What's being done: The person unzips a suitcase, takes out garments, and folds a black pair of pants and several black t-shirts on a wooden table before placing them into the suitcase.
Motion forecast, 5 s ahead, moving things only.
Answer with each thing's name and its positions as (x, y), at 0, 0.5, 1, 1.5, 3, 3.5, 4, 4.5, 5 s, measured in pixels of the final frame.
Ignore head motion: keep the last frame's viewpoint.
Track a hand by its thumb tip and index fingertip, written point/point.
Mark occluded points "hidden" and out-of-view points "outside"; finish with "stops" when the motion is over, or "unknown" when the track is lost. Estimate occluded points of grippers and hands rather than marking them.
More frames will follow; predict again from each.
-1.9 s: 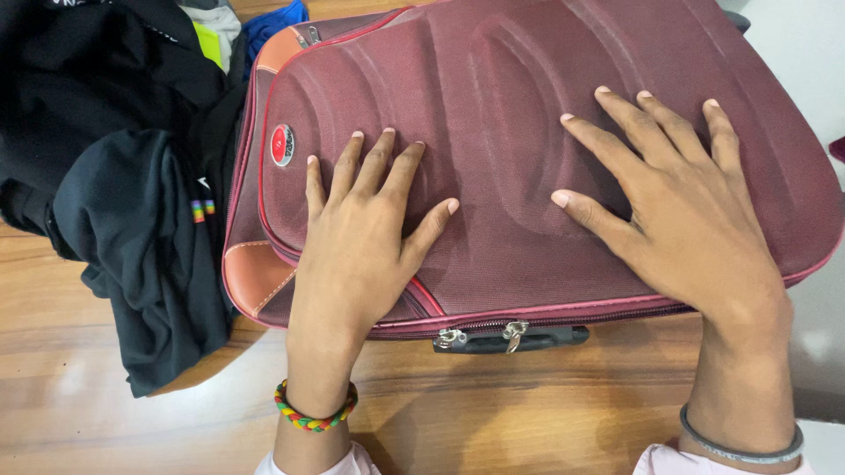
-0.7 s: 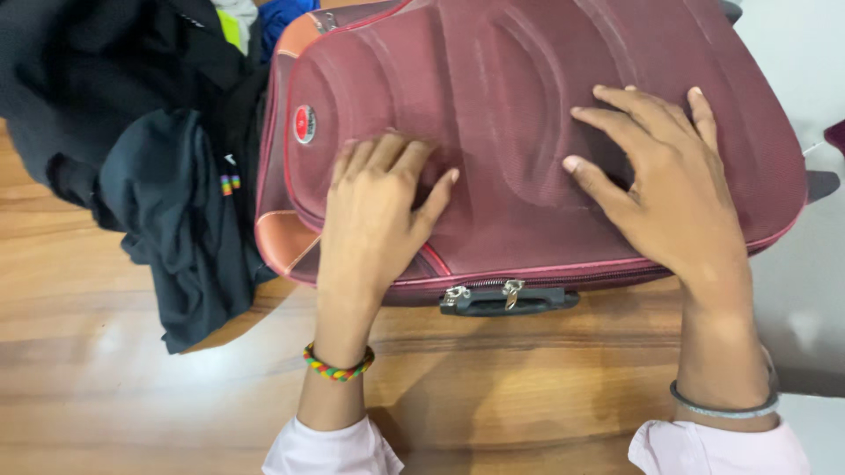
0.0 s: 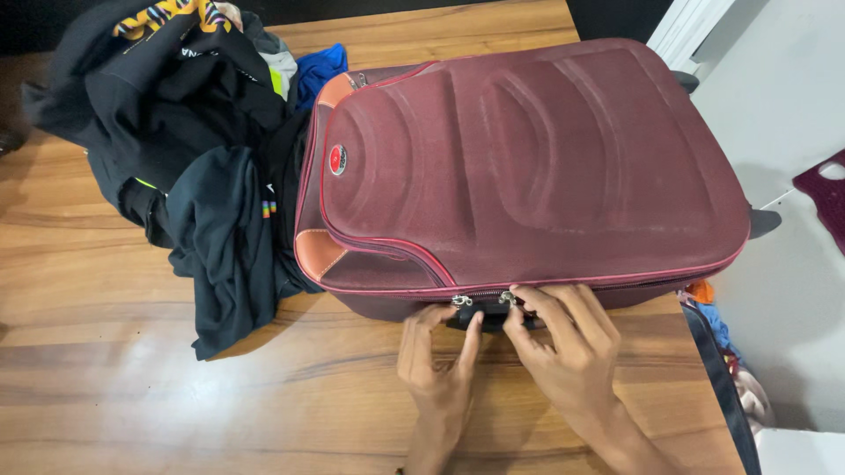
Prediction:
maroon suitcase: (518, 182) (518, 182) (518, 182) (520, 166) (520, 153) (518, 154) (516, 157) (525, 165) (510, 148)
left hand: (472, 318)/(448, 310) (469, 317)/(455, 305) (341, 321)/(344, 319) (287, 226)/(291, 226) (606, 244)/(620, 206) (609, 229)/(622, 206) (607, 232)/(620, 213) (595, 260)/(615, 241) (514, 285)/(523, 254)
right hand: (513, 302)/(519, 286) (522, 316)/(526, 296) (652, 322)/(654, 297) (762, 253)/(763, 245) (755, 214)/(756, 207) (743, 245)/(763, 261) (735, 141)/(758, 153) (647, 32)/(651, 15) (537, 128)/(541, 101)

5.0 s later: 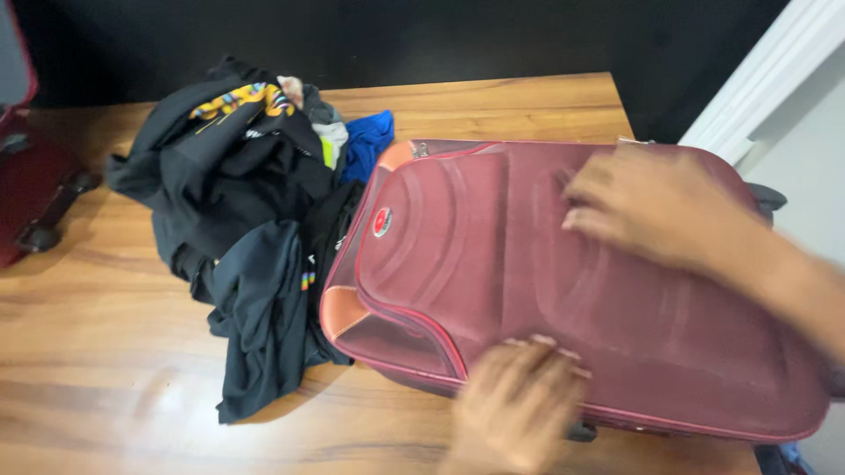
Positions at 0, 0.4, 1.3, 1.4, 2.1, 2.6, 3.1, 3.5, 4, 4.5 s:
maroon suitcase: (561, 284) (553, 283) (564, 249) (561, 247) (510, 173) (528, 186) (513, 165) (518, 173) (520, 173) (519, 233)
black pants: (327, 231) (327, 231) (327, 231) (327, 231) (327, 231) (327, 231) (327, 231) (327, 231) (327, 231) (342, 297)
left hand: (560, 402)/(570, 371) (355, 288)/(336, 240) (360, 187)/(365, 181) (373, 164)/(379, 158) (367, 91)/(370, 85) (385, 72)/(368, 60) (383, 51)/(362, 34) (409, 58)/(365, 15) (474, 258)/(468, 216) (344, 303)/(319, 274)
right hand: (585, 229)/(589, 201) (507, 376)/(480, 318) (573, 288)/(567, 266) (605, 279)/(592, 251) outside (543, 307)/(526, 274) (517, 268)/(538, 248) (520, 259)/(540, 236) (506, 260)/(528, 231) (556, 460)/(587, 391)

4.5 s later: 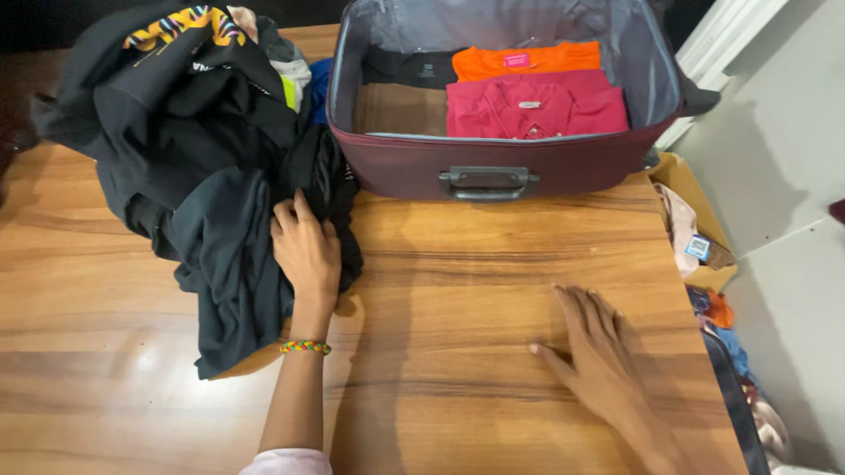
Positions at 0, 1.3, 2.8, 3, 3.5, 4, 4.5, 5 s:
black pants: (323, 211) (551, 372) (537, 393) (510, 378) (558, 370) (595, 389) (577, 414) (504, 390)
left hand: (326, 221)/(298, 190) (518, 416)/(514, 406) (441, 344)/(430, 339) (426, 326)/(406, 306) (522, 397)/(519, 340) (533, 423)/(525, 366) (339, 456)/(348, 415) (430, 348)/(415, 338)
right hand: (536, 348)/(563, 283) (569, 398)/(585, 343) (541, 377)/(547, 362) (576, 340)/(586, 319) (564, 401)/(568, 337) (653, 387)/(667, 344) (793, 383)/(787, 344) (665, 373)/(678, 338)

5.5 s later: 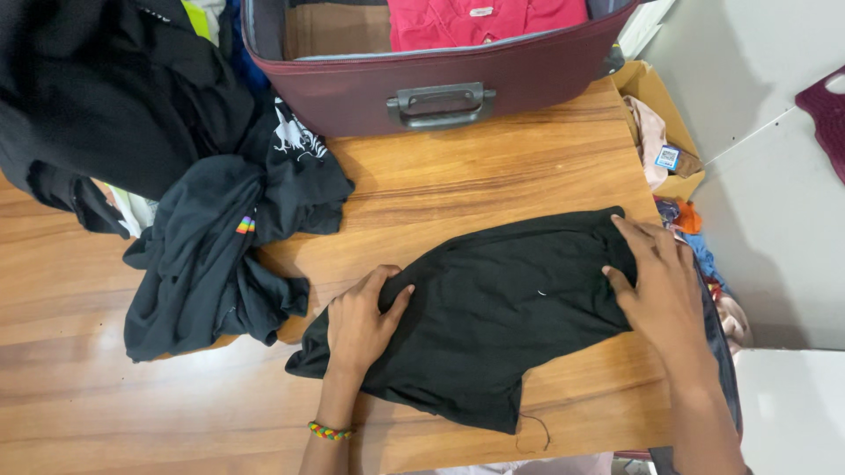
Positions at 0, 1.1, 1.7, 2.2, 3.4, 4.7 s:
black pants: (475, 317) (487, 304) (481, 313) (517, 360) (435, 294) (500, 304)
left hand: (410, 287)/(395, 274) (389, 269)/(384, 267) (385, 276)/(386, 275) (489, 380)/(488, 349) (194, 343)/(197, 347) (334, 283)/(300, 231)
right hand: (606, 272)/(619, 217) (643, 196)/(656, 190) (609, 240)/(616, 204) (517, 351)/(514, 336) (562, 251)/(572, 196) (650, 255)/(659, 228)

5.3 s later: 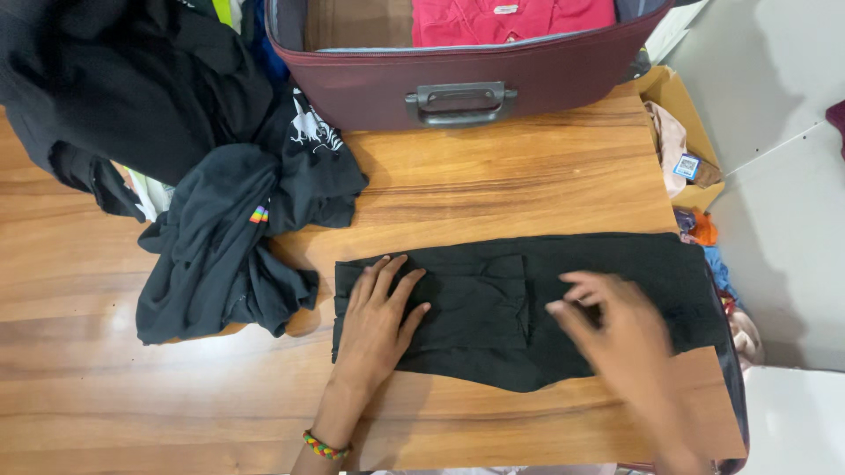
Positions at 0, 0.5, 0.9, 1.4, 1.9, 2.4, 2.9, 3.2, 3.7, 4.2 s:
black pants: (522, 310) (494, 308) (474, 321) (496, 316) (497, 328) (474, 346) (471, 300) outside outside (379, 27)
left hand: (428, 305)/(418, 268) (344, 312)/(307, 293) (305, 311)/(298, 299) (543, 376)/(539, 312) (492, 368)/(468, 304) (435, 362)/(374, 315) (406, 303)/(383, 266) (373, 27)/outside outside (332, 39)/(334, 29)
right hand: (553, 307)/(568, 275) (492, 338)/(489, 314) (469, 361)/(457, 332) (579, 307)/(579, 291) (571, 314)/(603, 280) (538, 335)/(567, 316) (547, 302)/(554, 269) (611, 43)/outside outside (425, 28)/(422, 21)

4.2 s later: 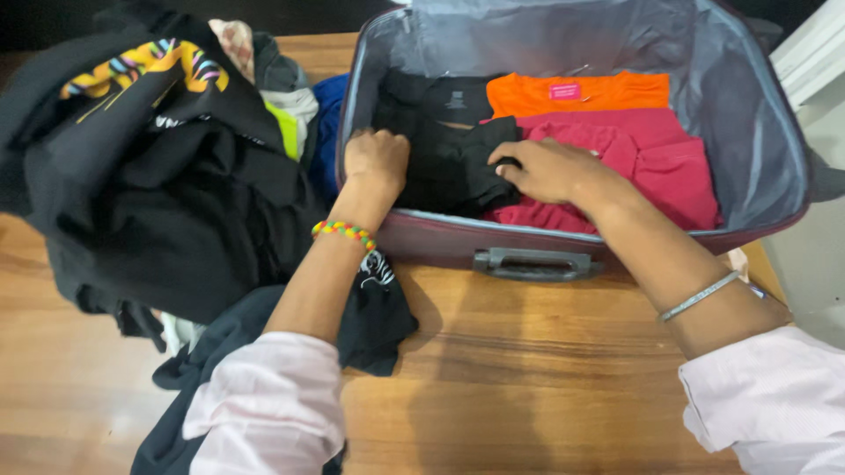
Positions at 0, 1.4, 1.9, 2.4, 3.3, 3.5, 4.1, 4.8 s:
black pants: (449, 165) (453, 249) stops
black t-shirt with white rooster print: (376, 310) outside outside outside outside outside outside outside
dark t-shirt with rainbow logo: (205, 369) (205, 369) (258, 470) outside stops
left hand: (392, 160)/(395, 149) outside outside/(366, 433) outside outside outside outside outside
right hand: (501, 171)/(496, 157) outside outside outside outside outside outside (579, 416)/(614, 343)

